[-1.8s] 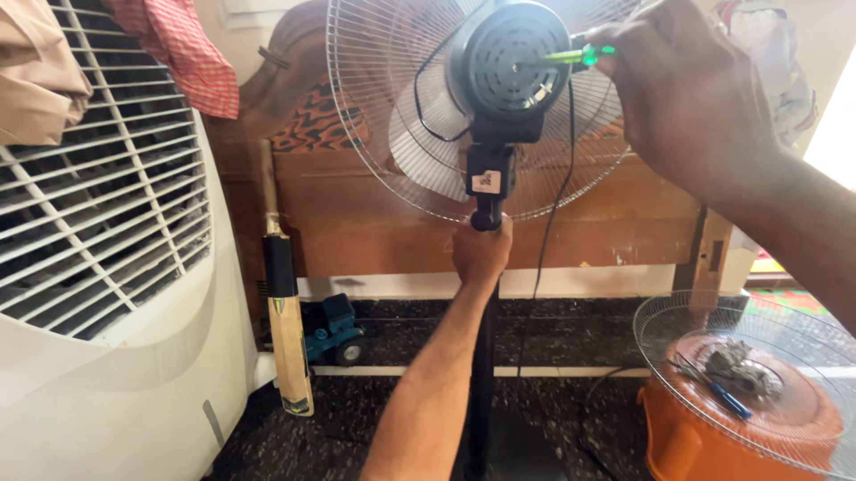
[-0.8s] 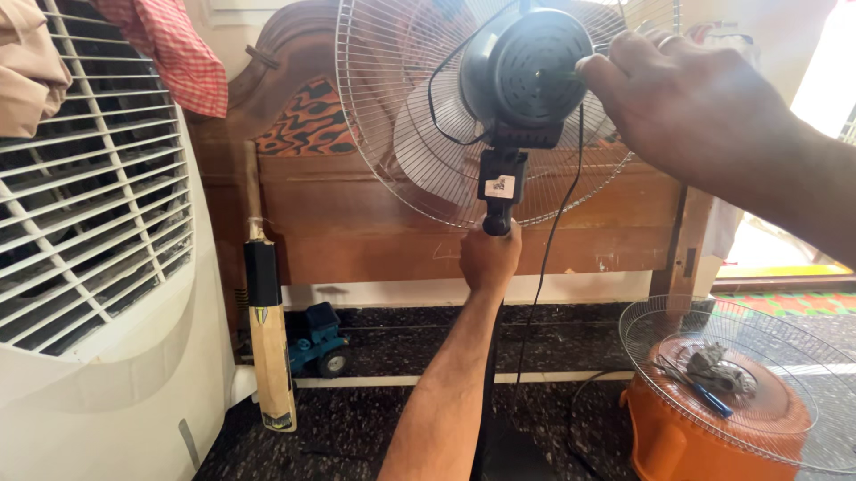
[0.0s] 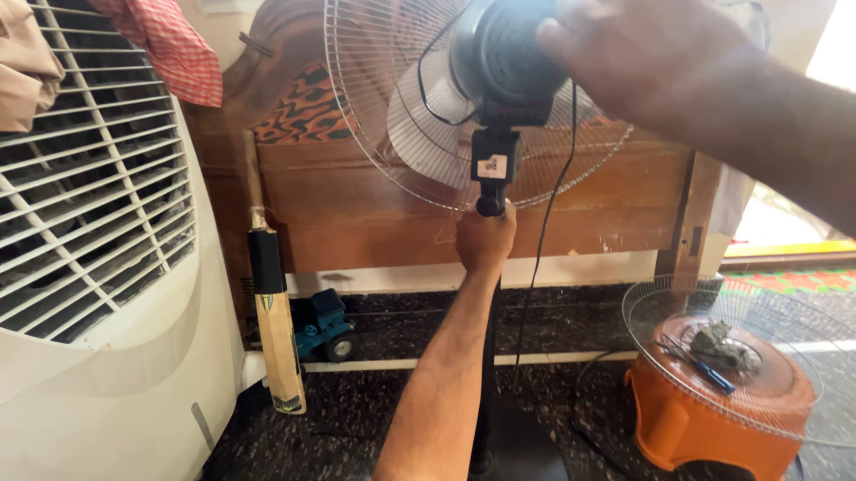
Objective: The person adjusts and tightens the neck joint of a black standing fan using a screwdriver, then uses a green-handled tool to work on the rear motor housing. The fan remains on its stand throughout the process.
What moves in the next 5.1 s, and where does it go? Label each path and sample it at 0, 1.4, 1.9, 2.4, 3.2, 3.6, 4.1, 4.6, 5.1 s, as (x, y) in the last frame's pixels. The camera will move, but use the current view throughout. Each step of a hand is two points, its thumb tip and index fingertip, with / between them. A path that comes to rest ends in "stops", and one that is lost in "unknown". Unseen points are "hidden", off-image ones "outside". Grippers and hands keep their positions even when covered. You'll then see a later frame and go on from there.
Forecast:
green-handled screwdriver: hidden hidden hidden hidden (596, 29) (567, 48) (564, 49) hidden hidden
right hand: (586, 56)/(567, 41) (571, 44)/(559, 45) (553, 47)/(545, 49) (577, 40)/(567, 43) (591, 42)/(584, 40) (605, 59)/(574, 52) (616, 62)/(565, 53) (600, 48)/(572, 42) (591, 49)/(601, 58)

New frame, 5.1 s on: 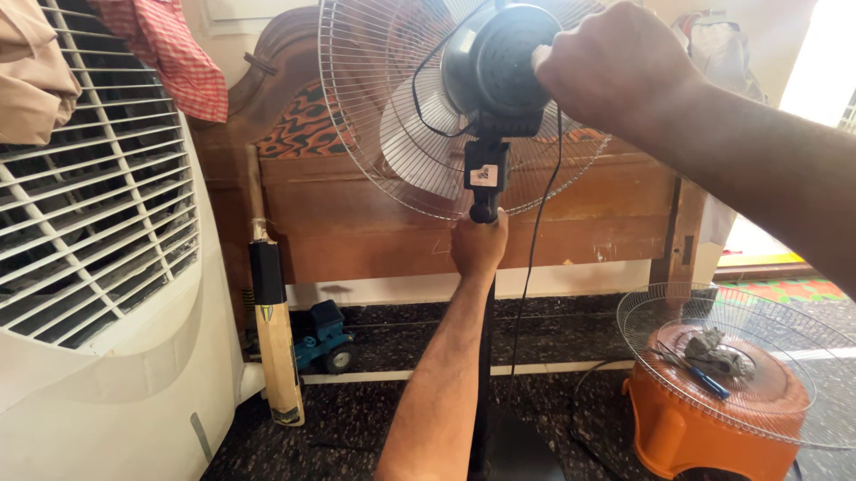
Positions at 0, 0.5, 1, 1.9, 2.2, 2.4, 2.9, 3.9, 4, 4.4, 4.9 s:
green-handled screwdriver: hidden hidden hidden (579, 130) (573, 132) (568, 129) (571, 111) (577, 55) (570, 68) (572, 58) (558, 41)
right hand: (572, 67)/(581, 75) (567, 80)/(576, 89) (536, 69)/(565, 78) (572, 143)/(570, 122) (565, 146)/(561, 126) (561, 141)/(554, 123) (566, 121)/(566, 108) (574, 67)/(582, 53) (565, 71)/(573, 57) (558, 65)/(573, 51) (560, 58)/(578, 33)

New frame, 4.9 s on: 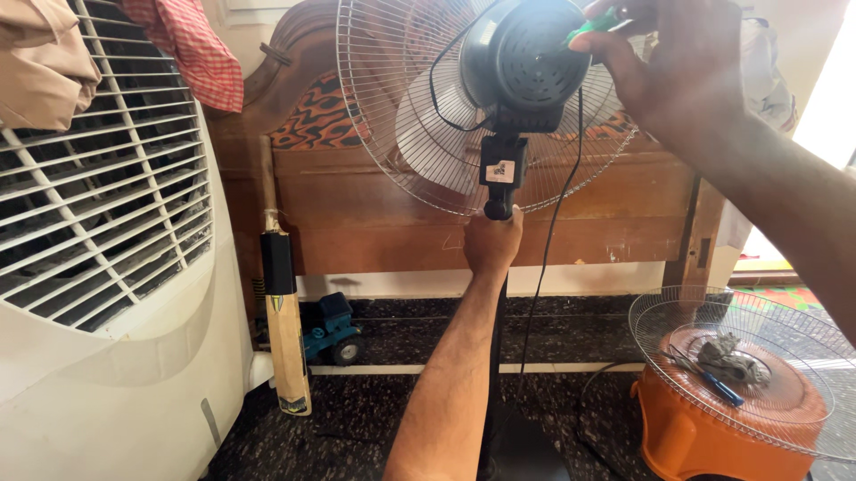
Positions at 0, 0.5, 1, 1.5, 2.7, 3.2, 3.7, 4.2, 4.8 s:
green-handled screwdriver: (588, 29) (579, 37) (590, 32) (576, 38) (574, 43) (570, 46) (577, 43) (569, 49) (569, 51)
right hand: (590, 48)/(610, 21) (599, 39)/(614, 23) (619, 36)/(641, 26) (587, 43)/(607, 26) (612, 34)/(601, 37) (604, 40)/(598, 40) (608, 37)/(605, 40) (623, 40)/(596, 44) (603, 48)/(581, 36)

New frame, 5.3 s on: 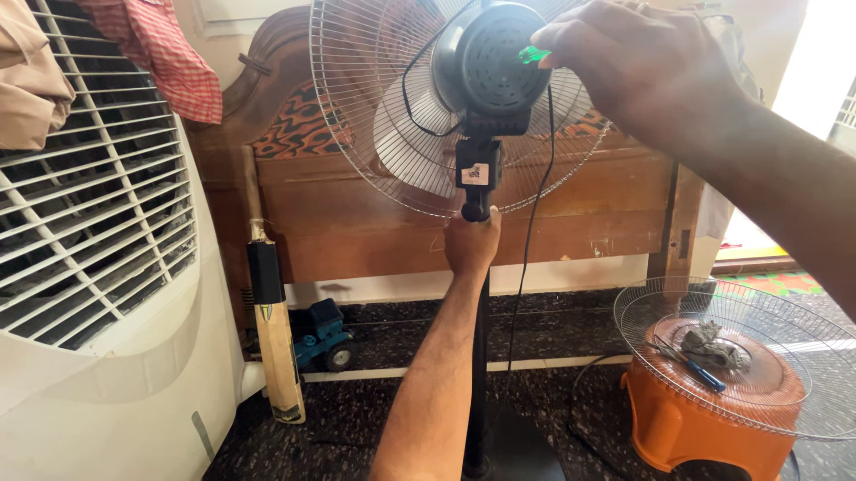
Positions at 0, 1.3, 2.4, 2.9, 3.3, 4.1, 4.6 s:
right hand: (579, 54)/(546, 41) (575, 70)/(533, 49) (599, 89)/(560, 53) (607, 91)/(564, 57) (585, 87)/(553, 61) (542, 74)/(555, 62) (526, 78)/(535, 92)

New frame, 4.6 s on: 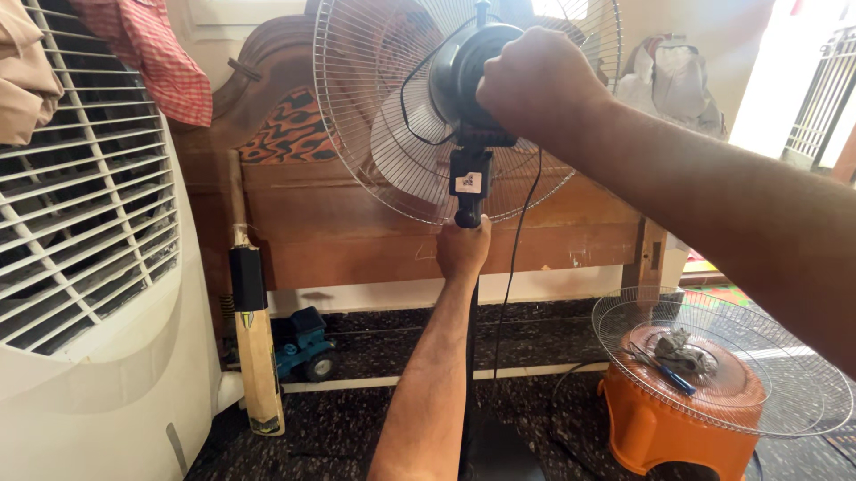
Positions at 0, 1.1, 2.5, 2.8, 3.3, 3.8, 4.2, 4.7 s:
green-handled screwdriver: hidden hidden (448, 113) (476, 69) (489, 83) (494, 86) (490, 76) hidden
left hand: (484, 218)/(475, 231) (482, 218)/(475, 228) (458, 114)/(446, 106) (487, 70)/(473, 57) (505, 85)/(492, 70) (518, 94)/(496, 66) (515, 84)/(498, 69) (489, 84)/(471, 86)
right hand: (520, 95)/(528, 108) (527, 93)/(526, 89) (455, 210)/(485, 182) (458, 202)/(470, 192) (440, 207)/(496, 174) stops

